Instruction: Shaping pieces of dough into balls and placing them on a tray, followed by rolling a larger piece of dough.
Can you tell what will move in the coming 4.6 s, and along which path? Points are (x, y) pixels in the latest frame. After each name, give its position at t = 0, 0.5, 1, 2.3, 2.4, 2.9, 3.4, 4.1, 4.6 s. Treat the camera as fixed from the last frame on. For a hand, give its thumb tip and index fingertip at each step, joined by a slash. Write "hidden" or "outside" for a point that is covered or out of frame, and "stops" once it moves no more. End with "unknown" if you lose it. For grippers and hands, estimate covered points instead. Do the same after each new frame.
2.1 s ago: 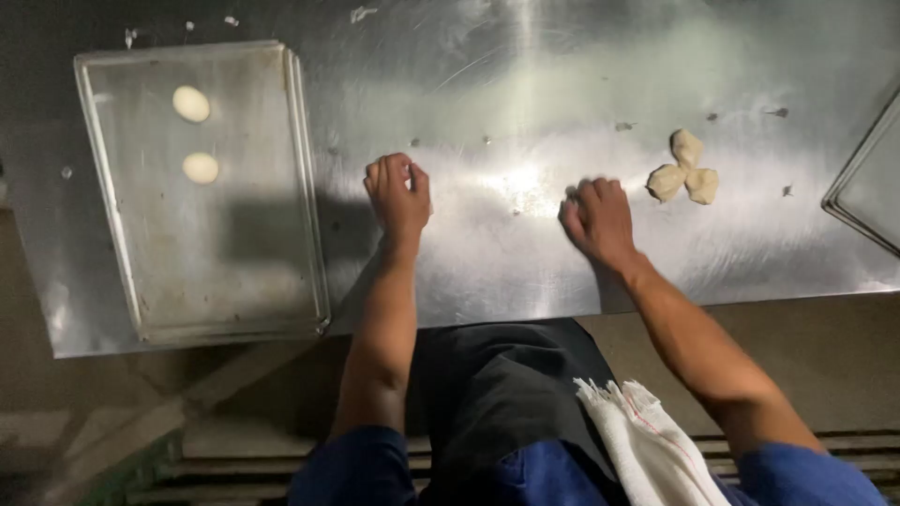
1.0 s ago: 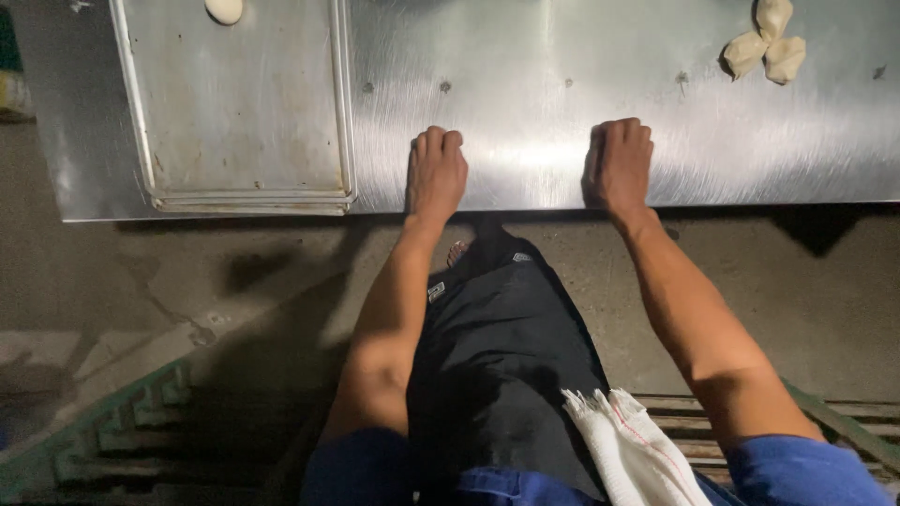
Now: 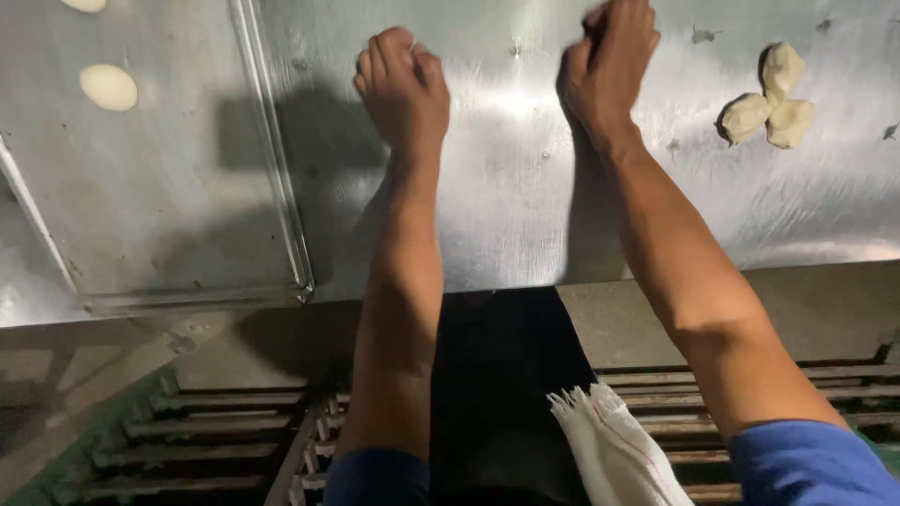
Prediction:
small dough ball: (408, 73) (451, 127) (385, 184) (496, 176) (469, 199) (398, 144) (469, 39) (394, 181) (420, 50)
small dough ball: (605, 39) (546, 96) (661, 150) (606, 120) (625, 152) (683, 115) (604, 48) (703, 121) (647, 21)
left hand: (420, 48)/(410, 39) (469, 119)/(467, 102) (400, 177)/(391, 160) (513, 168)/(517, 152) (489, 191)/(490, 177) (405, 132)/(404, 116) (484, 28)/(476, 8) (410, 173)/(398, 155) (424, 27)/(413, 8)
right hand: (592, 47)/(593, 21) (525, 103)/(525, 78) (637, 149)/(645, 131) (582, 123)/(585, 106) (597, 149)/(603, 132) (657, 124)/(664, 97) (581, 56)/(590, 35) (674, 124)/(681, 102) (625, 20)/outside

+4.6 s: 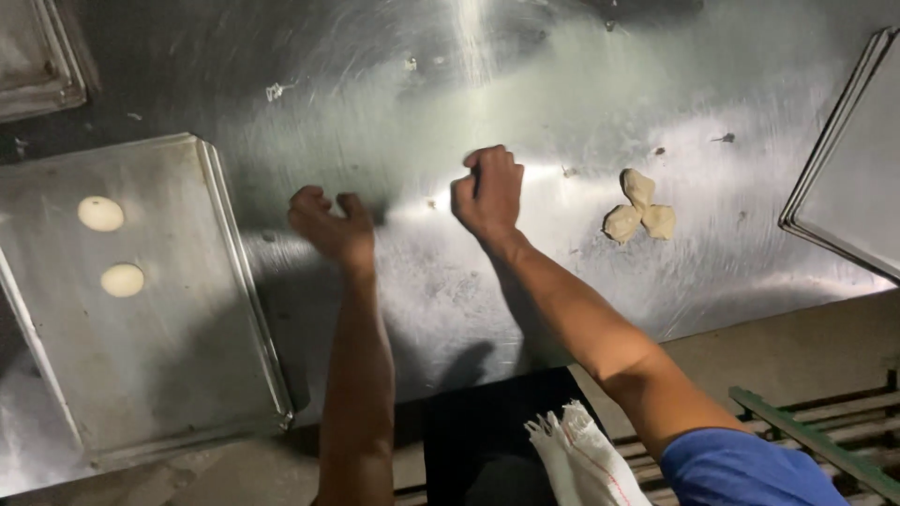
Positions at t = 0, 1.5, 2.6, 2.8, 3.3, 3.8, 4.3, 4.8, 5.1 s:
small dough ball: (335, 214) (346, 265) (332, 304) (324, 334) (316, 329) (325, 334) (350, 410) outside outside
small dough ball: (485, 179) (421, 233) (413, 272) (449, 293) (463, 295) (464, 284) (356, 371) (50, 462) (47, 464)
left hand: (337, 197)/(324, 191) (362, 250)/(350, 240) (350, 288)/(339, 278) (342, 312)/(336, 305) (344, 325)/(316, 299) (347, 322)/(327, 308) (357, 426)/(341, 401) (208, 499)/(184, 485) (202, 497)/(176, 481)
right hand: (471, 179)/(473, 163) (438, 218)/(427, 203) (428, 247)/(409, 232) (451, 279)/(435, 265) (457, 280)/(448, 261) (472, 271)/(466, 248) (394, 332)/(407, 311) (162, 387)/(146, 365) (155, 359)/(154, 336)

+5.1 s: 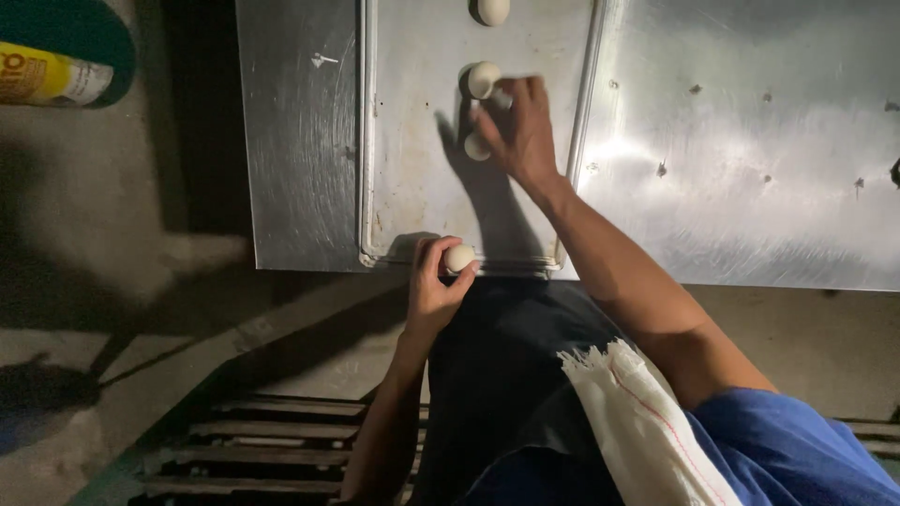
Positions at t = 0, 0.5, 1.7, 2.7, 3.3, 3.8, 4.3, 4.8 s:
stack of metal trays with dough balls: (475, 105) (475, 105) (403, 76) (668, 99) (567, 88) (585, 102) stops
small dough ball: (458, 259) (459, 253) (692, 178) stops
medium dough ball: (484, 79) (488, 78) (745, 62) stops
left hand: (474, 263)/(457, 240) (474, 259)/(458, 236) (303, 126)/(295, 111) (541, 151)/(542, 131) (480, 138)/(471, 105) (797, 218)/(809, 188) (835, 154)/(835, 129) (866, 190)/(877, 164)
right hand: (476, 115)/(499, 86) (479, 97)/(487, 57) (680, 194)/(686, 179) (736, 220)/(758, 188) (809, 133)/(848, 90) outside outside (864, 274)/(869, 280)

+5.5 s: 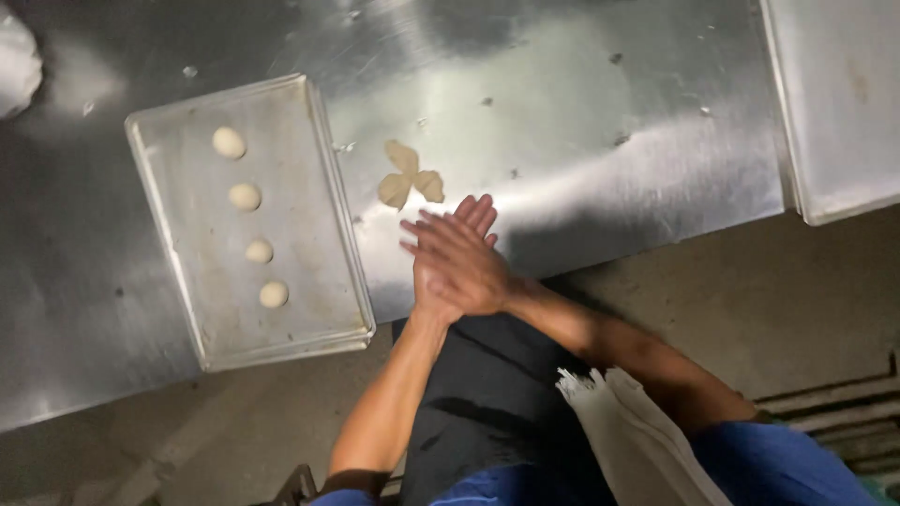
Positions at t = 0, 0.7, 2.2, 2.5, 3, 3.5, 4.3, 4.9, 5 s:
stack of metal trays with dough balls: (253, 225) (230, 214) (157, 188) stops
small dough ball: (273, 294) (273, 294) (187, 280) (177, 266) (187, 254) stops
rough dough piece: (402, 156) (402, 156) (402, 156) (402, 156) (402, 156) (402, 156) (433, 113) (404, 195) (411, 180)
rough dough piece: (394, 190) (394, 190) (394, 190) (394, 190) (394, 190) (394, 190) (359, 163) (389, 249) (392, 258)
rough dough piece: (429, 186) (429, 186) (429, 186) (429, 186) (429, 186) (429, 186) (429, 186) (429, 186) (382, 181)
left hand: (416, 231)/(472, 204) (278, 335)/(290, 341) (212, 284)/(167, 270) (203, 266)/(175, 259) (235, 289)/(227, 282) (351, 256)/(398, 232) (363, 190)/(330, 158) (385, 246)/(366, 243) (393, 253)/(375, 249)
right hand: (433, 276)/(413, 241) (318, 256)/(324, 207) (592, 301)/(595, 298) (546, 302)/(540, 298) (516, 339)/(513, 324) (386, 241)/(369, 207) (430, 107)/(420, 98) (381, 197)/(380, 163) (367, 190)/(362, 161)

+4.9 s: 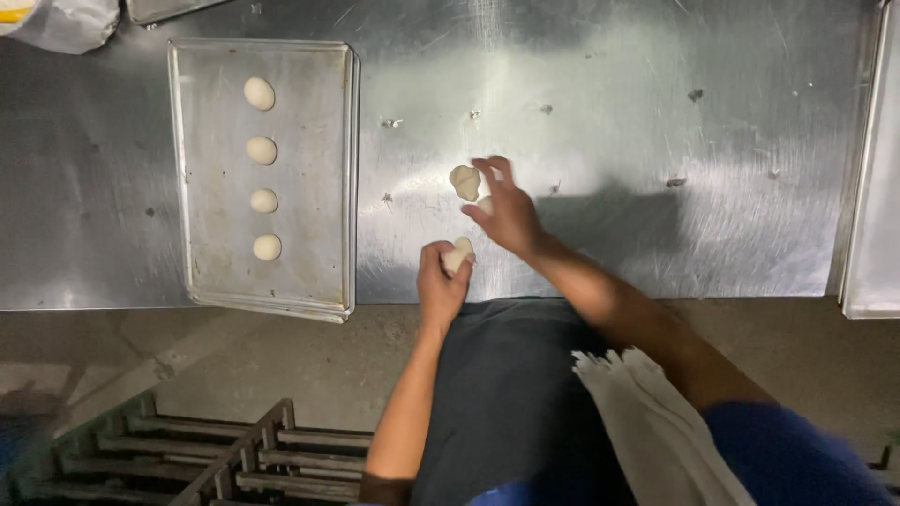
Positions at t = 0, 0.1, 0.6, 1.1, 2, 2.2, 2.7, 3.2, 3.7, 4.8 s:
rough dough piece: (487, 207) (497, 193) (554, 117) (606, 189) (638, 169) (633, 172) (637, 176) (626, 147) (553, 145) (649, 137)
rough dough piece: (457, 256) (459, 265) (455, 245) (451, 186) (460, 173) (460, 169) (460, 157) (469, 150) (461, 149) (443, 163)
rough dough piece: (464, 181) (463, 187) outside stops
left hand: (465, 257)/(446, 250) (471, 264)/(453, 256) (465, 251)/(449, 242) (462, 179)/(445, 177) (469, 160)/(463, 161) (470, 156)/(464, 159) (470, 146)/(464, 148) (480, 147)/(473, 140) (472, 150)/(472, 140) (456, 155)/(456, 145)
right hand: (472, 208)/(480, 175) (457, 198)/(458, 168) (539, 114)/(551, 95) (590, 186)/(593, 177) (622, 167)/(623, 153) (617, 170)/(618, 159) (618, 172)/(622, 162) (609, 152)/(610, 137) (544, 153)/(537, 138) (630, 136)/(630, 124)

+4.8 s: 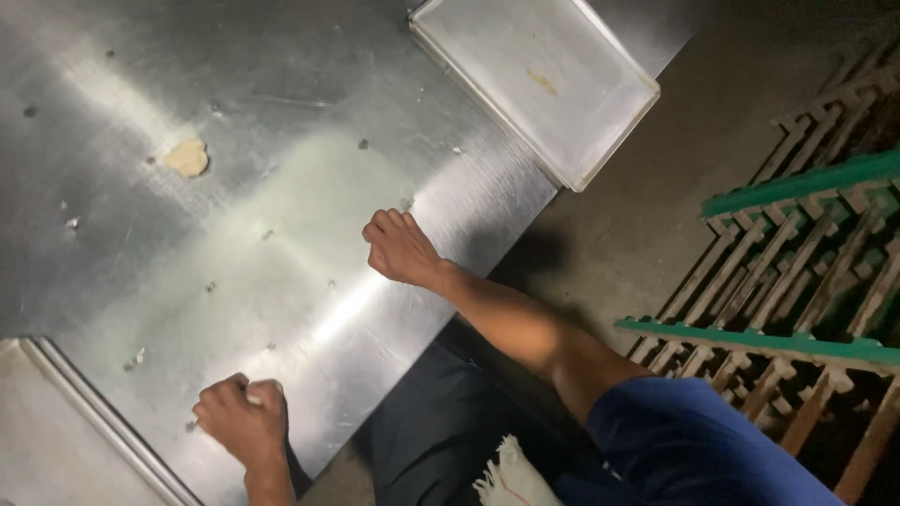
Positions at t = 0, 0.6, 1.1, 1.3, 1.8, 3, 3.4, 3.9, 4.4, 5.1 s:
rough dough piece: (390, 240) (329, 264) (321, 290) (342, 261) (320, 206) (348, 287) (307, 235) (253, 290) (310, 326) (338, 267)
rough dough piece: (249, 402) (246, 356) (230, 393) (203, 412) (164, 339) (214, 445) (176, 395) (225, 338) (274, 401) (205, 441)
left hand: (255, 384)/(247, 379) (251, 344)/(248, 344) (244, 379)/(234, 368) (219, 393)/(205, 383) (172, 322)/(161, 323) (226, 422)/(211, 420) (183, 380)/(173, 382) (234, 328)/(219, 328) (282, 390)/(269, 383) (209, 422)/(194, 424)
right hand: (379, 247)/(369, 242) (318, 273)/(312, 263) (311, 301)/(300, 296) (323, 274)/(317, 266) (313, 212)/(300, 205) (335, 296)/(327, 288) (307, 244)/(290, 239) (249, 299)/(234, 291) (300, 335)/(288, 328) (331, 268)/(316, 267)

